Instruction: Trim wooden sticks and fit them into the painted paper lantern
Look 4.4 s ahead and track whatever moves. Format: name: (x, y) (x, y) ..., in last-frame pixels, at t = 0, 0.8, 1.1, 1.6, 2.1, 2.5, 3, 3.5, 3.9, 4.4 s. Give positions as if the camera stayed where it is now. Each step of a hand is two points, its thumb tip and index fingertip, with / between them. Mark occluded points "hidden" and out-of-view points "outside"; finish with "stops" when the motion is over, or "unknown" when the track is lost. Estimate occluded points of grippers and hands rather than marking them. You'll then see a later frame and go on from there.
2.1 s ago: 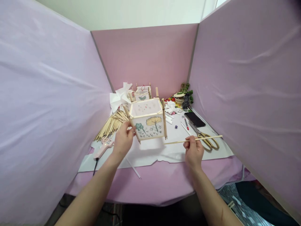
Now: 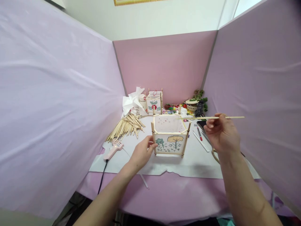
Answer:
long wooden stick: (213, 118) (178, 116) (176, 117) (176, 118) (177, 119) (176, 119) (176, 119) (175, 119) stops
left hand: (155, 143)/(156, 139) (153, 115)/(154, 116) (154, 117)/(154, 117) (154, 119)/(154, 120) (155, 118)/(154, 120) (154, 118)/(153, 121) (154, 119)/(153, 122) (153, 119)/(152, 122) stops
right hand: (221, 115)/(218, 115) (187, 114)/(183, 115) (185, 116)/(181, 117) (184, 117)/(181, 116) (187, 118)/(187, 119) (186, 117)/(186, 119) stops

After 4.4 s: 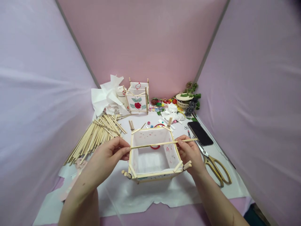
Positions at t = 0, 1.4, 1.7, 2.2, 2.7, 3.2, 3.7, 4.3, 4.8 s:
left hand: (131, 147)/(129, 151) (131, 146)/(130, 148) (131, 147)/(129, 149) (131, 146)/(130, 149) (132, 146)/(130, 149) (131, 143)/(129, 155) (131, 144)/(127, 156) (129, 148)/(127, 160) (130, 147)/(127, 159)

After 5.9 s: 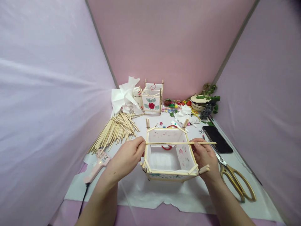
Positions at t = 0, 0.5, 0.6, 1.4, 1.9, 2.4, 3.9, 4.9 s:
left hand: (146, 142)/(144, 153) (147, 142)/(144, 153) (147, 141)/(144, 153) (148, 141)/(145, 152) (148, 142)/(144, 153) (147, 142)/(145, 153) (148, 142)/(144, 153) (131, 135)/(131, 122)

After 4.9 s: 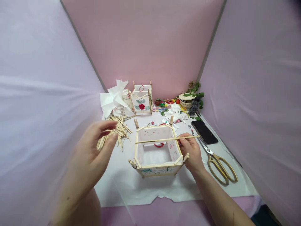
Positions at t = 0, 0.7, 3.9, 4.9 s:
long wooden stick: (168, 139) (169, 140) (169, 163) (158, 171)
large gold-handled scissors: (216, 161) (216, 161) (225, 167) (189, 195)
left hand: (116, 135)/(117, 124) (175, 134)/(169, 140) (174, 159)/(172, 166) (156, 173)/(160, 177)
right hand: (180, 137)/(180, 140) (181, 136)/(181, 139) (229, 177)/(226, 174) (193, 225)/(188, 198)

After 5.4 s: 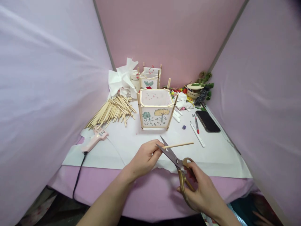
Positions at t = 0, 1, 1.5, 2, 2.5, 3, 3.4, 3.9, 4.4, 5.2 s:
long wooden stick: (161, 148) (162, 147) (161, 147) (163, 151) (164, 155) (164, 153) (167, 156) (167, 153) (166, 164) (167, 155)
large gold-handled scissors: (181, 167) (180, 166) (180, 170) (186, 180) (187, 181) (188, 181) (191, 182) (189, 179) (196, 188) (193, 183)
left hand: (161, 148)/(165, 154) (161, 148)/(166, 152) (161, 146)/(163, 152) (165, 152)/(163, 160) (167, 156)/(165, 164) (168, 153)/(168, 155) (168, 156)/(168, 163) (169, 154)/(170, 155) (170, 161)/(167, 169) (171, 155)/(170, 159)
right hand: (181, 185)/(182, 168) (184, 180)/(181, 170) (180, 180)/(181, 178) (185, 192)/(188, 193) (188, 198)/(190, 197) (186, 192)/(192, 194) (190, 195)/(193, 197) (188, 191)/(192, 193) (194, 201)/(198, 203) (191, 195)/(195, 197)

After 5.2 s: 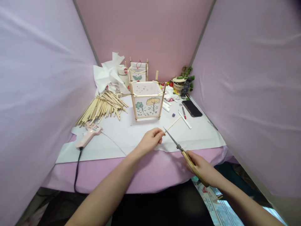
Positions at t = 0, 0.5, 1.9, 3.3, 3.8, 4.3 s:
long wooden stick: (161, 135) (160, 140) (158, 141) (159, 140) (159, 137) (153, 131)
large gold-handled scissors: (184, 154) (186, 156) (187, 160) (186, 157) (187, 154) (204, 137)
left hand: (165, 134)/(164, 138) (164, 137)/(161, 144) (161, 138)/(162, 146) (164, 135)/(165, 141) (161, 132)/(161, 138) (155, 127)/(158, 125)
right hand: (183, 163)/(186, 164) (185, 164)/(189, 165) (186, 166)/(189, 170) (185, 164)/(189, 167) (186, 163)/(192, 164) (205, 143)/(210, 145)

